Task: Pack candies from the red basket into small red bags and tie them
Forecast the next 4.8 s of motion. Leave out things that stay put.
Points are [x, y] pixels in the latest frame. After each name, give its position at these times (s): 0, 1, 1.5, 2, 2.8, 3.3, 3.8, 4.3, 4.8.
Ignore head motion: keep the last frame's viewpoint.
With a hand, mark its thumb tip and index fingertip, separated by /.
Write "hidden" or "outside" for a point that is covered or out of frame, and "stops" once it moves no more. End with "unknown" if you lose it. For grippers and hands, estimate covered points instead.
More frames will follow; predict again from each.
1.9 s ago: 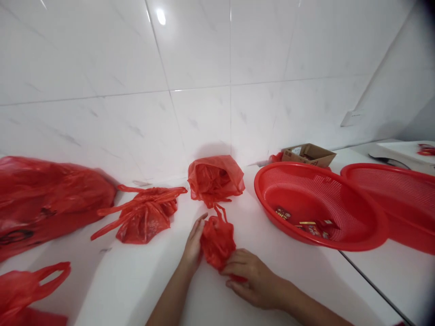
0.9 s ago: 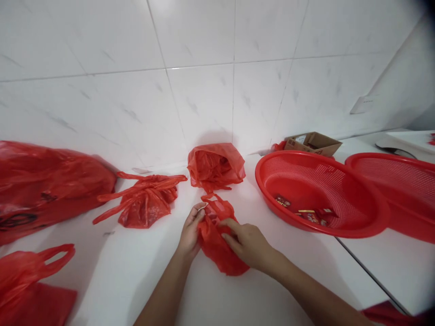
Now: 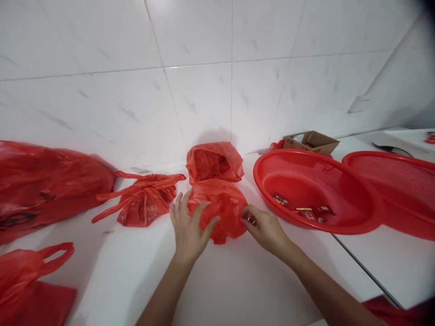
small red plastic bag: [219, 210] [217, 212] [211, 229] [216, 221] [219, 234] [220, 232] [221, 233] [219, 236] [217, 232]
dark red candy with gold lettering: [280, 199] [280, 199] [280, 199] [279, 196] [220, 225] stops
handful of red wrapped candies: [307, 213] [307, 213] [307, 213] [307, 213] [307, 213] [284, 216] [258, 220] [225, 225] [213, 231]
left hand: [212, 216]/[207, 203] [179, 226]/[183, 229] [187, 233]/[151, 218] [181, 232]/[169, 224] [186, 237]/[176, 220] [189, 241]/[181, 223] [190, 241]/[181, 223] [190, 242]/[182, 223] [187, 247]/[178, 223]
right hand: [245, 220]/[242, 219] [242, 197]/[249, 192] [244, 236]/[230, 218] [280, 198]/[277, 191] [277, 192]/[270, 178] unknown

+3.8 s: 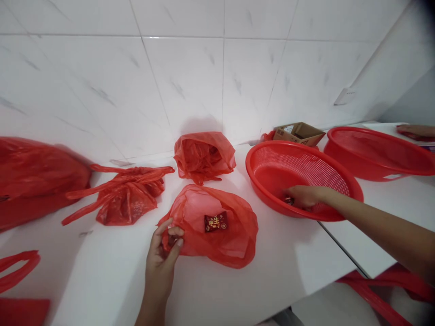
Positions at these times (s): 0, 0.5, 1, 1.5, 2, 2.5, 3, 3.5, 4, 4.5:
small red plastic bag: [213, 227] [211, 231] [209, 227] [213, 225] [214, 223] [211, 225] [209, 224] [205, 225] [213, 222] [198, 230]
handful of red wrapped candies: [250, 213] [218, 220] [206, 227] [206, 227] [206, 227] [206, 227] [206, 227] [206, 227] [206, 227] hidden
small red wrapped candy: [311, 198] [311, 198] [311, 198] [284, 192] [249, 184] [214, 197] [214, 197] [214, 197] [214, 197] hidden
left hand: [180, 239]/[170, 220] [181, 240]/[170, 220] [178, 246]/[167, 221] [178, 245]/[167, 221] [181, 243]/[169, 220] [178, 245]/[166, 221] [182, 243]/[170, 220] [174, 231]/[166, 223] [177, 243]/[175, 240] [167, 245]/[167, 225]

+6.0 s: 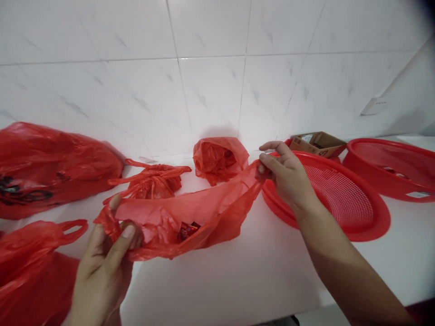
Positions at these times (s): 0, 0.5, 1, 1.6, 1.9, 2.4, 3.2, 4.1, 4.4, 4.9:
small red plastic bag: [190, 222] [200, 239] [218, 243] [216, 273] [209, 253] [220, 232] [214, 232] [217, 222] stops
right hand: [258, 157]/[257, 153] [292, 161]/[288, 155] [293, 168]/[292, 156] [222, 212]/[214, 194] [243, 241]/[240, 227] [216, 200]/[204, 197] [246, 196]/[248, 207] [229, 207]/[229, 207] stops

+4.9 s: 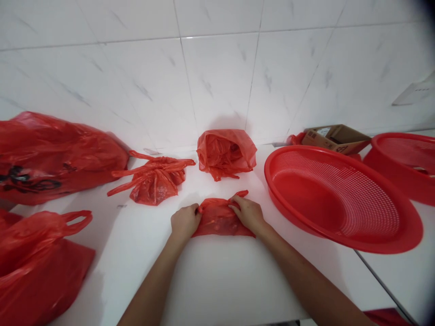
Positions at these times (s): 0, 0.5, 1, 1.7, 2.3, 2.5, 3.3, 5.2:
small red plastic bag: [219, 219] [218, 224] [219, 223] [222, 219] [217, 237] [181, 223] [149, 205] [149, 205]
red plastic basket: [404, 165] [404, 165] [404, 165] [404, 165] [404, 165] [404, 165] [404, 165] [270, 186]
left hand: [198, 209]/[199, 215] [199, 207]/[196, 218] [190, 203]/[181, 218] [203, 196]/[202, 188] [212, 221]/[211, 225] [186, 213]/[183, 219] [210, 209]/[213, 203] unknown
right hand: [232, 204]/[231, 204] [233, 199]/[233, 195] [237, 196]/[249, 206] [238, 196]/[248, 206] [243, 192]/[245, 198] [240, 195]/[242, 199] [238, 219]/[236, 221] [305, 231]/[285, 234]

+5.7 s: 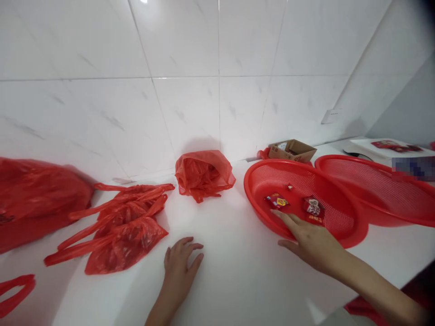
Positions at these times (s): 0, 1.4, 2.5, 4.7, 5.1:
small red plastic bag: hidden hidden hidden [205, 230] [189, 236]
red bag of spare bags: [204, 173] [213, 188] [201, 187] [193, 179] [193, 179]
left hand: [197, 254]/[201, 248] [199, 212]/[186, 192] [162, 188]/[169, 172] [202, 258]/[209, 254] [153, 248]/[154, 231]
right hand: [287, 235]/[275, 214] [209, 194]/[205, 186] [239, 200]/[239, 200] [200, 272]/[193, 274] [225, 230]/[220, 214]

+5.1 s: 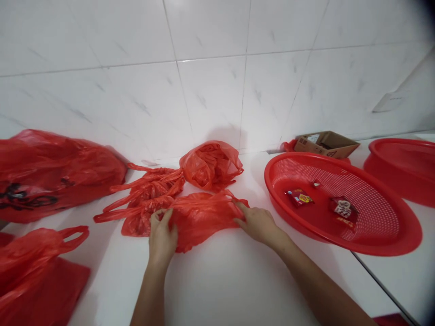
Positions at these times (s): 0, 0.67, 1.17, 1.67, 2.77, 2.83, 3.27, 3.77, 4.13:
small red plastic bag: [203, 218] [224, 246] [244, 265] [248, 247] [236, 246] [236, 246] [238, 240] stops
red candy packet with yellow label: [299, 197] [299, 197] hidden hidden [234, 248] [234, 248] [246, 224] stops
dark red candy packet with white lettering: [344, 210] [344, 210] [344, 210] [344, 210] [344, 210] [344, 210] [344, 210] [338, 205] [333, 202]
left hand: [171, 223]/[173, 209] [190, 235]/[198, 228] [209, 238]/[210, 217] [217, 246]/[205, 211] [220, 246]/[211, 210] [220, 246]/[211, 210] [219, 243]/[218, 216] [212, 236]/[214, 217] [203, 232]/[206, 218]
right hand: [238, 218]/[234, 202] [266, 241]/[250, 234] unknown

